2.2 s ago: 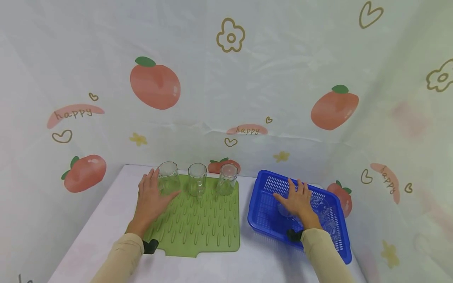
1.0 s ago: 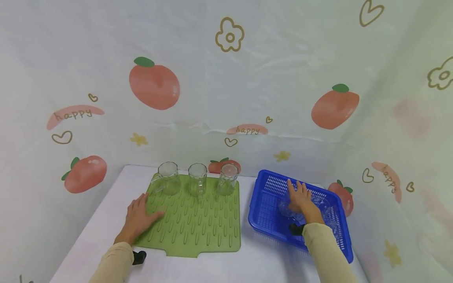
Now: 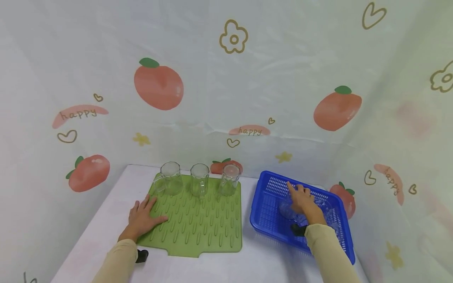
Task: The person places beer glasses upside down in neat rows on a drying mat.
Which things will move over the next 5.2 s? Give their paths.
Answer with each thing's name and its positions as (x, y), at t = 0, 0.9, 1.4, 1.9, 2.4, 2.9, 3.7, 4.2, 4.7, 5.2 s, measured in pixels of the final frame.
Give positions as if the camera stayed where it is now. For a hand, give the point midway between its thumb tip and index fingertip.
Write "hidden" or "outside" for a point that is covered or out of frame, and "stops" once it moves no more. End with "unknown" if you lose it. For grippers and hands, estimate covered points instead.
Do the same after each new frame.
clear glass beer mug: (292, 207) (282, 205) (279, 200) (277, 190) (271, 184) (261, 179) (244, 175) (231, 178) (219, 182) (208, 186)
right hand: (291, 194) (279, 201) (278, 196) (279, 187) (276, 181) (270, 177) (258, 175) (246, 177) (233, 181) (221, 185)

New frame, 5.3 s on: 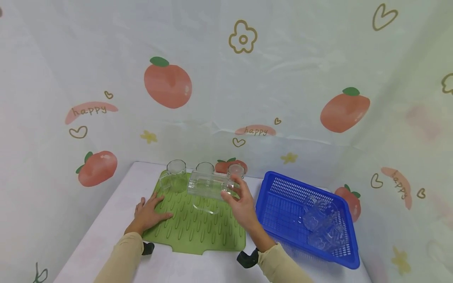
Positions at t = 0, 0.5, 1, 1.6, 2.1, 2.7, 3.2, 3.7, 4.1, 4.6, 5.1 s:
clear glass beer mug: (211, 186) (201, 189) (190, 196) (179, 201) (173, 202) (172, 200) (173, 197) (172, 199) (171, 197) (168, 195) (163, 197)
left hand: (164, 208) (164, 208) (164, 207) (162, 207) (152, 203) (146, 187) (154, 183) (160, 183) (160, 180) (162, 183) (166, 189)
right hand: (224, 184) (213, 187) (202, 194) (190, 197) (184, 199) (183, 197) (184, 195) (182, 198) (181, 199) (183, 198) (191, 195)

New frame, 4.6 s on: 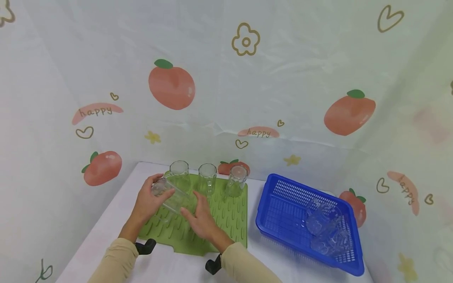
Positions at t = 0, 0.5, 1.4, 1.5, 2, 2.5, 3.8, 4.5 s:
left hand: (164, 183) (169, 189) (172, 195) (174, 196) (176, 196) (165, 183) (154, 199) (154, 208)
right hand: (185, 199) (193, 196) (209, 192) (210, 191) (223, 190) (236, 188) (266, 186) (284, 190)

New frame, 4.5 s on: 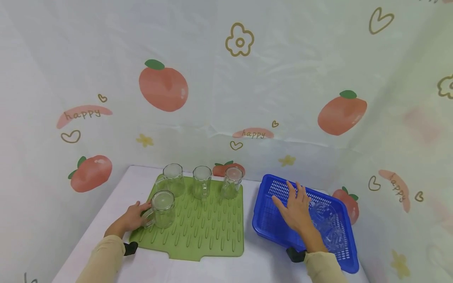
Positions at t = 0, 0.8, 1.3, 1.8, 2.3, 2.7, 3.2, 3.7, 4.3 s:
clear glass beer mug: (316, 214) (316, 214) (316, 214) (316, 214) (316, 214) (312, 217) (312, 216) (309, 216) (298, 209)
right hand: (280, 191) (301, 199) (306, 203) (312, 204) (311, 207) (312, 211) (313, 212) (308, 210) (298, 203)

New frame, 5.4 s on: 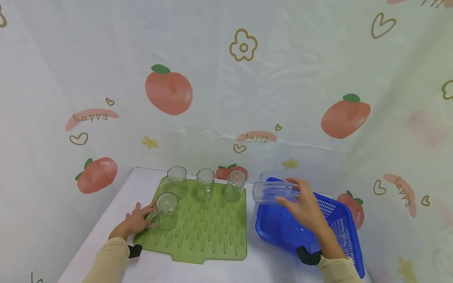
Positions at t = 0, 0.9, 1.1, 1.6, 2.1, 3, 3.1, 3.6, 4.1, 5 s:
clear glass beer mug: (275, 193) (246, 195) (240, 198) (224, 203) (216, 204) (204, 210) (203, 212) (202, 208) stops
left hand: (151, 216) (151, 216) (150, 216) (150, 217) (150, 217) (138, 184) (141, 181) (167, 178) (191, 194) (195, 204)
right hand: (281, 190) (258, 193) (251, 196) (233, 199) (224, 201) (212, 206) (211, 206) (212, 204) (209, 203) (207, 205)

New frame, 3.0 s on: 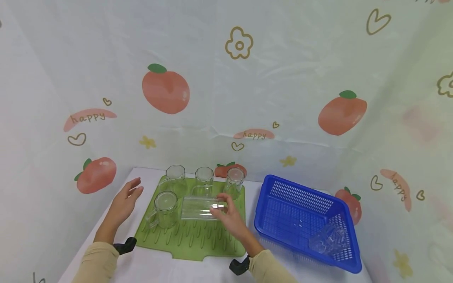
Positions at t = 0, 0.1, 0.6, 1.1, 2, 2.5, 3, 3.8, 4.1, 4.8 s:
left hand: (137, 183) (140, 181) (165, 177) (190, 192) (193, 202) (195, 204) (197, 206) (205, 212) stops
right hand: (211, 204) (210, 204) (211, 202) (207, 201) (205, 204) (210, 204) (214, 203) (230, 202) (237, 201) (244, 202)

